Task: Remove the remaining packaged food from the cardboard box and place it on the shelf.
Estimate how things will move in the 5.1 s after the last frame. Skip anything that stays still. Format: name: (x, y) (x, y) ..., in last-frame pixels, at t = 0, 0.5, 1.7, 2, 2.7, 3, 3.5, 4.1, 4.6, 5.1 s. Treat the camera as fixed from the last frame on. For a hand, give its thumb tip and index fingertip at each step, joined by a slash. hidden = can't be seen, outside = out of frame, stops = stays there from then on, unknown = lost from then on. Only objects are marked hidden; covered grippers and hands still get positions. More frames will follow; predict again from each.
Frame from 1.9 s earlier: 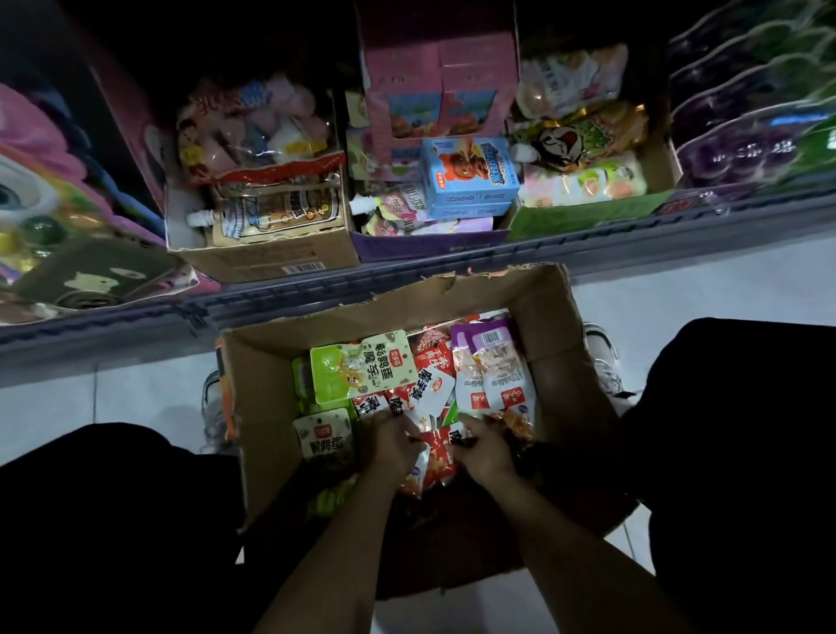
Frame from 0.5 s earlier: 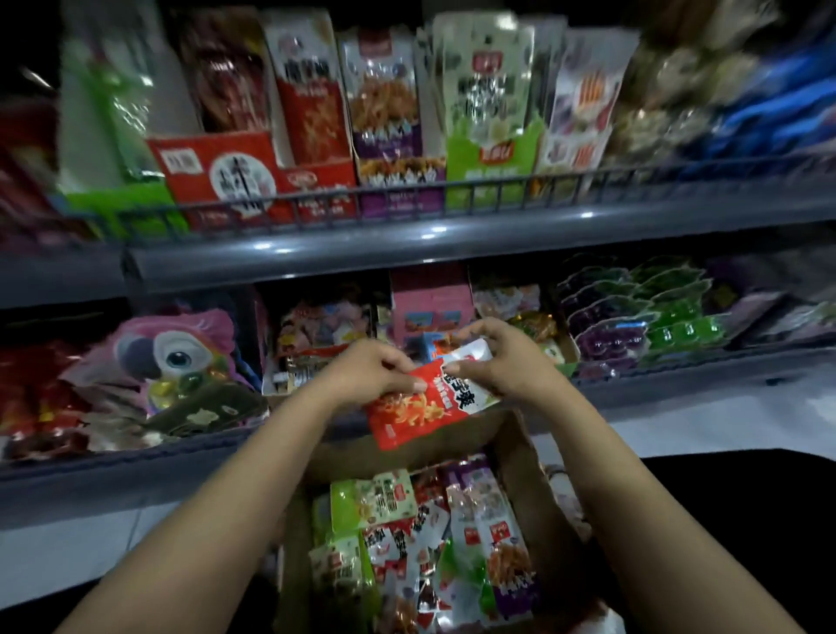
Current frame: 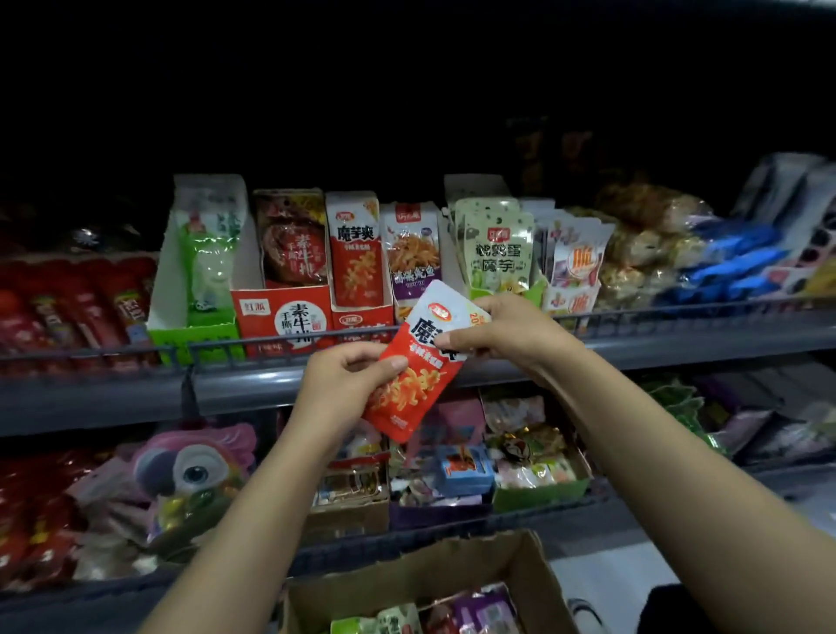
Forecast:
red and white konjac snack packet: (425, 362) (375, 218) (358, 252) stops
green quail egg konjac packet: (379, 624) (379, 624) (379, 624) (379, 624) (379, 624) (379, 624) outside (418, 630) (487, 521) (533, 358)
left hand: (407, 356)/(404, 352) (339, 299)/(333, 277) (341, 326)/(355, 306) (349, 342)/(364, 320) (428, 578)/(429, 554) outside/(411, 619) outside outside/(398, 633) (469, 518)/(462, 515) (515, 347)/(515, 331)
right hand: (433, 348)/(445, 338) (373, 196)/(382, 174) (374, 213)/(383, 202) (396, 265)/(401, 258) (459, 577)/(462, 560) outside outside (453, 614)/(459, 610) (502, 476)/(512, 475) (545, 306)/(549, 292)

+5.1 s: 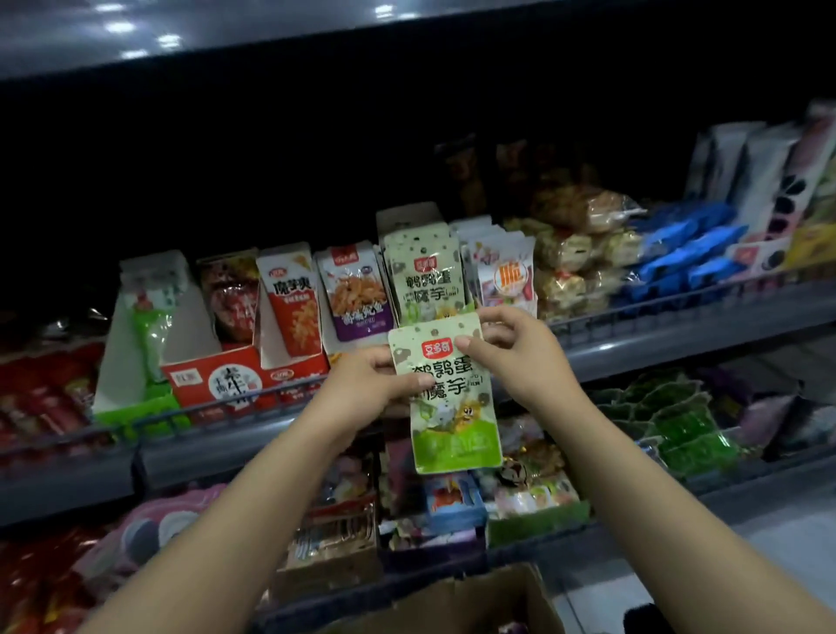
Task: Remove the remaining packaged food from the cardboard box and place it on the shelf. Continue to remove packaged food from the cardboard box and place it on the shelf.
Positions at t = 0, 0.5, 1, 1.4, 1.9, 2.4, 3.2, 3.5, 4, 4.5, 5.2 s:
green quail egg konjac packet: (445, 393) (426, 237) (431, 244) (433, 293) (429, 284) stops
red and white konjac snack packet: outside outside outside outside outside outside outside outside outside (435, 594) (363, 426)
left hand: (434, 382)/(434, 365) (414, 228)/(409, 215) (420, 233)/(409, 216) (429, 289)/(406, 273) (415, 289)/(382, 281) (407, 518)/(401, 504) outside outside outside (377, 576)/(380, 573) (297, 416)/(324, 413)
right hand: (455, 336)/(464, 319) (450, 303)/(472, 248) (462, 312)/(469, 277) (458, 330)/(466, 288) (448, 350)/(464, 294) (434, 505)/(429, 479) outside outside outside (476, 584)/(480, 570) (408, 380)/(438, 361)

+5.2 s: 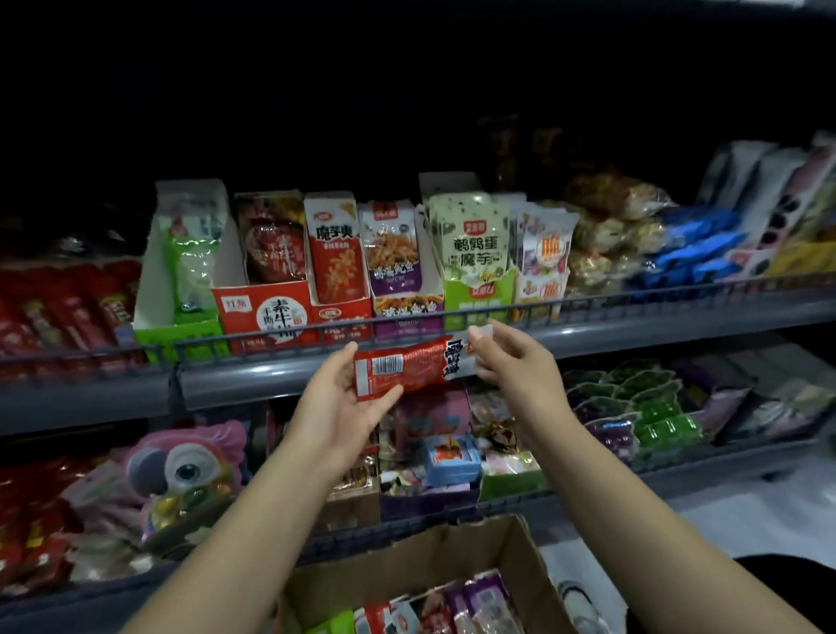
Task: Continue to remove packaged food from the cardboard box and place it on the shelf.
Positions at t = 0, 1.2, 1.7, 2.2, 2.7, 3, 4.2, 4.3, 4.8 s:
red and white konjac snack packet: (415, 365) (336, 223) (340, 256) (341, 255) (334, 247) stops
left hand: (361, 347)/(381, 349) (332, 321)/(334, 288) (335, 335)/(335, 310) (333, 339)/(334, 309) (330, 331)/(334, 303) (358, 370)/(360, 345) outside outside outside
right hand: (472, 323)/(487, 314) (324, 169)/(325, 154) (332, 211)/(321, 194) (346, 205)/(342, 183) (351, 225)/(356, 203) (402, 349)/(401, 329) outside outside outside

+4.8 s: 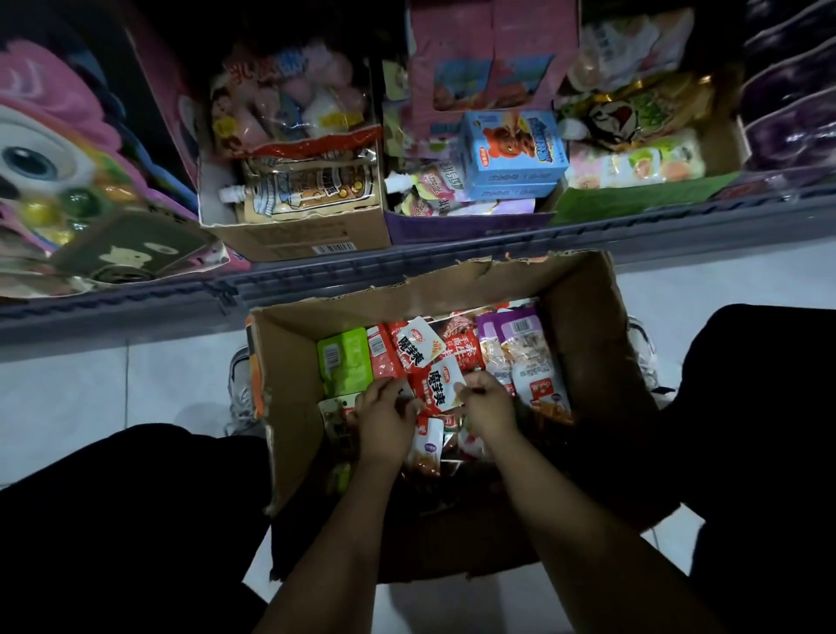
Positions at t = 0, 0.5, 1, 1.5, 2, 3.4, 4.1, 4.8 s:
red and white konjac snack packet: (432, 387) (473, 366) (558, 242) hidden hidden hidden hidden hidden
left hand: (413, 398)/(404, 374) (463, 358)/(457, 338) (556, 218)/(529, 238) unknown
right hand: (457, 385)/(456, 384) (509, 335)/(511, 341) (739, 88)/(799, 78) unknown

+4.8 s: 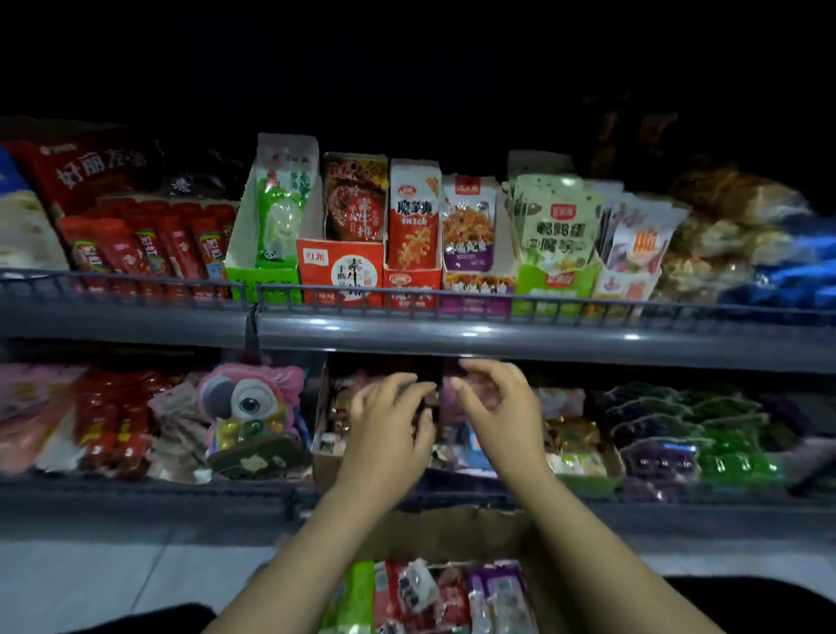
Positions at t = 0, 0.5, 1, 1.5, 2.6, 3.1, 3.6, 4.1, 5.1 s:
purple and white squid snack packet: hidden outside outside outside (475, 452) (492, 311) (479, 223) (490, 168) (478, 221)
left hand: (428, 406)/(434, 379) (419, 560)/(420, 547) outside outside (457, 395)/(450, 412) (462, 254)/(455, 276) (455, 167)/(448, 192) (478, 116)/(461, 132) (467, 185)/(473, 158)
right hand: (454, 381)/(458, 364) (453, 569)/(453, 559) outside outside (489, 407)/(481, 424) (501, 336)/(518, 348) (496, 261)/(518, 281) (500, 267)/(508, 225) (505, 284)/(504, 239)

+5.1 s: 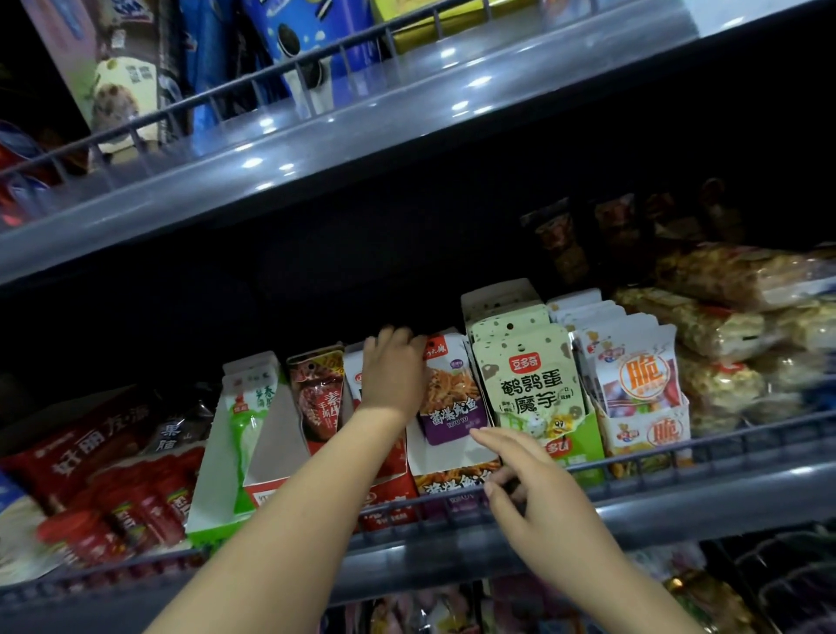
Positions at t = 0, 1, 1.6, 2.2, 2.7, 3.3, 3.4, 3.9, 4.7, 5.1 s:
purple and white squid snack packet: (448, 388) (446, 371) stops
green quail egg konjac packet: hidden hidden hidden outside outside outside outside outside (359, 557) (473, 431)
left hand: (425, 354)/(424, 323) outside outside outside outside outside outside (401, 629)/outside (326, 480)/(345, 502) (433, 385)/(451, 396)
right hand: (485, 481)/(465, 423) outside outside outside outside outside outside outside (364, 477)/(374, 477) (462, 357)/(487, 370)

